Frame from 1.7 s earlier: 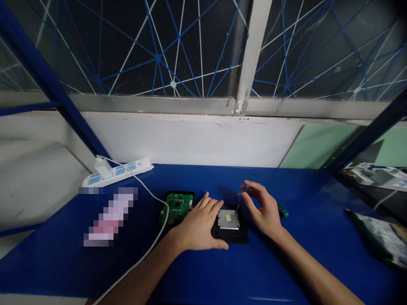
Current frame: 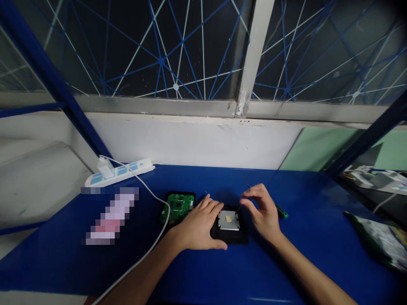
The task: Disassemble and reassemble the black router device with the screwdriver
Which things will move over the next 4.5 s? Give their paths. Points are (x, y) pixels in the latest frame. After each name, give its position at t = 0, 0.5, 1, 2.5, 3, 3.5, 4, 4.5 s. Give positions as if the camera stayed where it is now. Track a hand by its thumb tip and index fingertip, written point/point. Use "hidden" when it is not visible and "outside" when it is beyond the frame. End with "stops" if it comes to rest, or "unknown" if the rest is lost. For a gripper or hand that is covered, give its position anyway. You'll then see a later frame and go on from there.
right hand: (243, 199)/(243, 195) (244, 199)/(243, 191) (245, 198)/(243, 187) (242, 199)/(243, 193) stops

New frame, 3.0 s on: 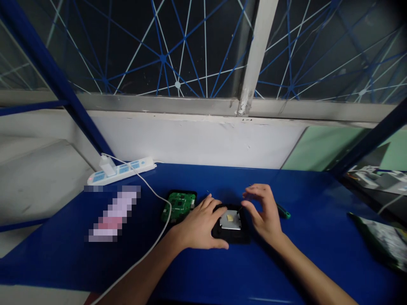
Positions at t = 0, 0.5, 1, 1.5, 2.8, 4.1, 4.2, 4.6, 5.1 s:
small purple screwdriver: (245, 197) (245, 197) (245, 197) (246, 197) (246, 196) (243, 192) (244, 192) (254, 193) (248, 201)
left hand: (229, 253)/(229, 210) (230, 253)/(229, 210) (230, 252)/(230, 210) (229, 253)/(229, 210) (227, 252)/(229, 210) (232, 221)/(229, 205) (231, 220)/(229, 204) (228, 217)/(225, 201) (232, 236)/(230, 211)
right hand: (245, 200)/(246, 191) (246, 200)/(246, 192) (250, 198)/(246, 189) (245, 198)/(246, 190) (249, 196)/(247, 186) (249, 193)/(249, 186) (250, 193)/(250, 186) (254, 194)/(255, 184) (245, 201)/(244, 193)

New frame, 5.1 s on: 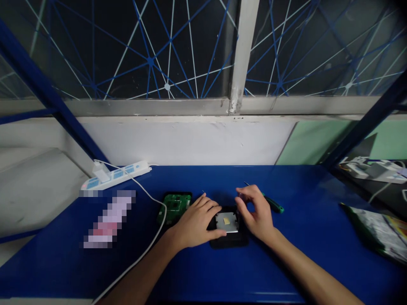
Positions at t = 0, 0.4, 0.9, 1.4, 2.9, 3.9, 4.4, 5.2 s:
small purple screwdriver: (241, 198) (241, 199) (239, 198) (241, 208) (240, 212) (240, 207) (241, 212) (239, 204)
left hand: (227, 234)/(226, 209) (228, 254)/(226, 210) (226, 261)/(226, 210) (226, 256)/(227, 209) (225, 258)/(226, 211) (226, 257)/(226, 210) (225, 256)/(227, 210) (221, 246)/(224, 204)
right hand: (239, 199)/(236, 191) (239, 199)/(238, 191) (238, 199)/(237, 191) (241, 203)/(242, 202) (247, 204)/(239, 204) (246, 197)/(240, 193) (245, 205)/(238, 201) (237, 206)/(238, 198)

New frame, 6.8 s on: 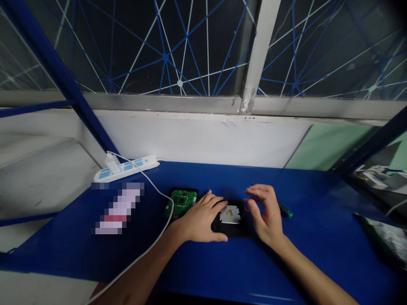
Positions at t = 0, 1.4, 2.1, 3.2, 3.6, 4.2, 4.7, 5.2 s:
small purple screwdriver: (247, 203) (247, 207) (251, 205) (241, 195) (241, 198) (234, 205) (226, 206) (229, 203)
black router cover with metal plate: (230, 218) (231, 218) (230, 217) (233, 228) stops
left hand: (227, 245)/(230, 204) (227, 244)/(230, 204) (226, 242)/(229, 205) (221, 204)/(221, 200) (217, 199)/(217, 201) (214, 204)/(220, 201) (230, 257)/(227, 215) (229, 257)/(230, 212)
right hand: (250, 201)/(247, 192) (249, 202)/(246, 197) (256, 198)/(250, 190) (246, 194)/(251, 191) (245, 195)/(249, 188) (234, 203)/(236, 193) (226, 207)/(222, 197) (226, 198)/(226, 193)

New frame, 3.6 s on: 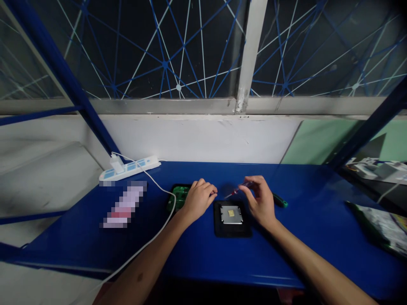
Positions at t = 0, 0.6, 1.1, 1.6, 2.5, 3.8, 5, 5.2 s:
small purple screwdriver: (238, 190) (231, 195) (223, 196) (226, 193) (223, 198) (225, 196) stops
left hand: (216, 193)/(217, 195) (214, 197)/(219, 195) (230, 245)/(226, 207) (229, 245)/(229, 205) (229, 247)/(232, 206) (230, 245)/(227, 207) stops
right hand: (242, 186)/(245, 180) (231, 193)/(233, 183) (224, 197)/(220, 187) (223, 188)/(223, 185) (220, 201)/(221, 196) (229, 194)/(224, 188) (228, 197)/(224, 188) (224, 197)/(223, 189)

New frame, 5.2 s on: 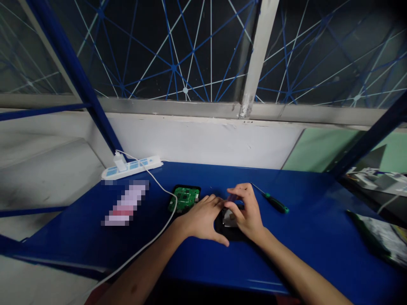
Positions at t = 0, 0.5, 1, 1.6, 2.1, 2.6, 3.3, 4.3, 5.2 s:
small purple screwdriver: (229, 199) (227, 198) (229, 198) (229, 198) (229, 198) (230, 197) (235, 195) (247, 189) hidden
left hand: (231, 249)/(229, 211) (231, 249)/(230, 209) (231, 249)/(230, 209) (230, 249)/(230, 209) (230, 249)/(230, 208) (230, 249)/(230, 209) (231, 246)/(232, 204) (222, 201)/(221, 202) (220, 196)/(221, 198)
right hand: (227, 200)/(227, 191) (231, 200)/(227, 190) (232, 198)/(228, 190) (231, 199)/(228, 189) (234, 197)/(228, 187) (235, 197)/(229, 186) (240, 193)/(238, 184) (250, 183)/(251, 175) (249, 191)/(249, 187)

